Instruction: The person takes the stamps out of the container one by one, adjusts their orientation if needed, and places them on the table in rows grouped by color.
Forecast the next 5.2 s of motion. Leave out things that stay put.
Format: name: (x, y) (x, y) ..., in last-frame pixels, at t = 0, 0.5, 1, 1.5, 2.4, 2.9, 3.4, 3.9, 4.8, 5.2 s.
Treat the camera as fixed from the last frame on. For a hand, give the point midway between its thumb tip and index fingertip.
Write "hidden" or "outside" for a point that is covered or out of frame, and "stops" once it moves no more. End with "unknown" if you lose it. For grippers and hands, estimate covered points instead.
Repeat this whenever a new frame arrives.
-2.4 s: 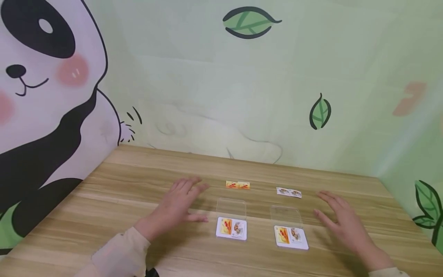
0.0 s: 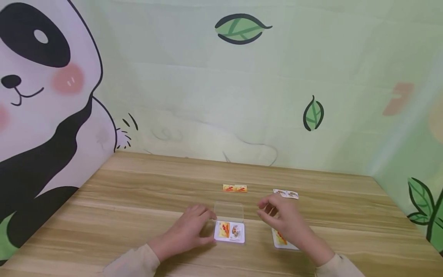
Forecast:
right hand: (252, 205) (239, 208) (228, 212) (225, 217) (223, 221) (223, 221) (223, 221) (225, 218) (224, 215) (225, 213)

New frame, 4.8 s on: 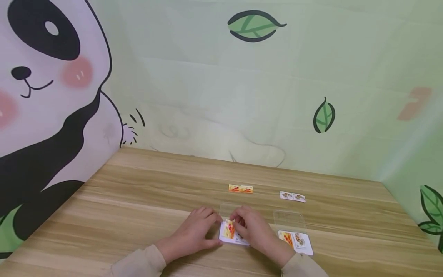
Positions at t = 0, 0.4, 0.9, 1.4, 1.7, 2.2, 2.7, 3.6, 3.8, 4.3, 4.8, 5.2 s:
yellow and orange stamp: (230, 229) (230, 227) (231, 224) (234, 216) (237, 213) (245, 203) (249, 193) (258, 185) (258, 185) (258, 187) stops
right hand: (230, 215) (231, 214) (232, 214) (238, 208) (240, 205) (248, 196) (251, 187) (259, 181) (259, 181) (259, 183) stops

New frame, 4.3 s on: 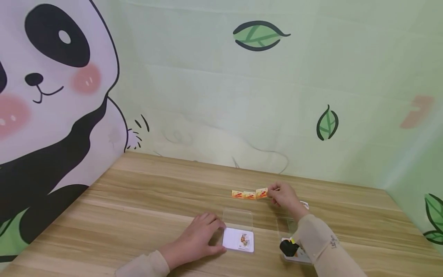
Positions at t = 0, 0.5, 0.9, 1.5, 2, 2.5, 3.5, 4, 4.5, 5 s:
right hand: (263, 189) (263, 191) (263, 192) (264, 192) (265, 190) (265, 187) (263, 188) (261, 192) (256, 201) (251, 210)

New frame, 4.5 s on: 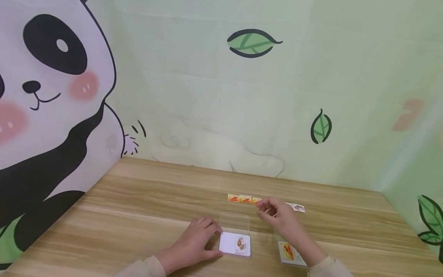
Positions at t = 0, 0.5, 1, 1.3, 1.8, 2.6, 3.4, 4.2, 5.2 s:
white stamp with brown picture: (241, 244) (241, 244) (241, 244) (241, 244) (241, 244) (241, 244) (241, 244) (242, 244) (248, 238)
right hand: (252, 204) (247, 213) (242, 221) (239, 228) (238, 232) (237, 235) (238, 232) (240, 231) (247, 224)

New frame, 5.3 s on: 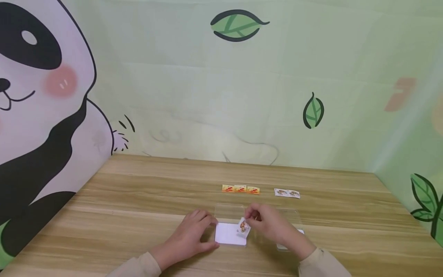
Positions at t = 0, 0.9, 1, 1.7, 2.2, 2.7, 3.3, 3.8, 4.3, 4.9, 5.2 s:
white stamp with brown picture: (244, 227) (252, 212) (253, 211) (261, 201) (269, 194) (277, 189) (284, 190) (290, 188) (295, 189) (302, 191) (306, 193)
right hand: (242, 214) (252, 201) (252, 200) (260, 191) (269, 186) (275, 182) (282, 183) (288, 182) (293, 184) (300, 186) (303, 187)

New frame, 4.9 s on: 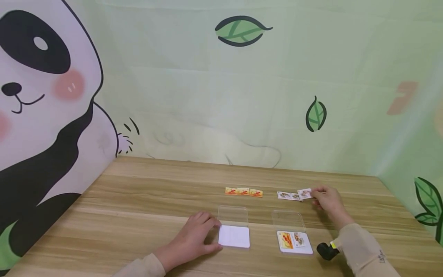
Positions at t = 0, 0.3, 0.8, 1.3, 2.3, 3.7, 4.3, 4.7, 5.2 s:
left hand: (219, 229) (219, 229) (219, 229) (219, 229) (219, 229) (232, 218) (251, 218) (258, 220) (269, 227)
right hand: (303, 189) (306, 190) (308, 192) (308, 193) (308, 194) (306, 190) (300, 192) (295, 195) (290, 205)

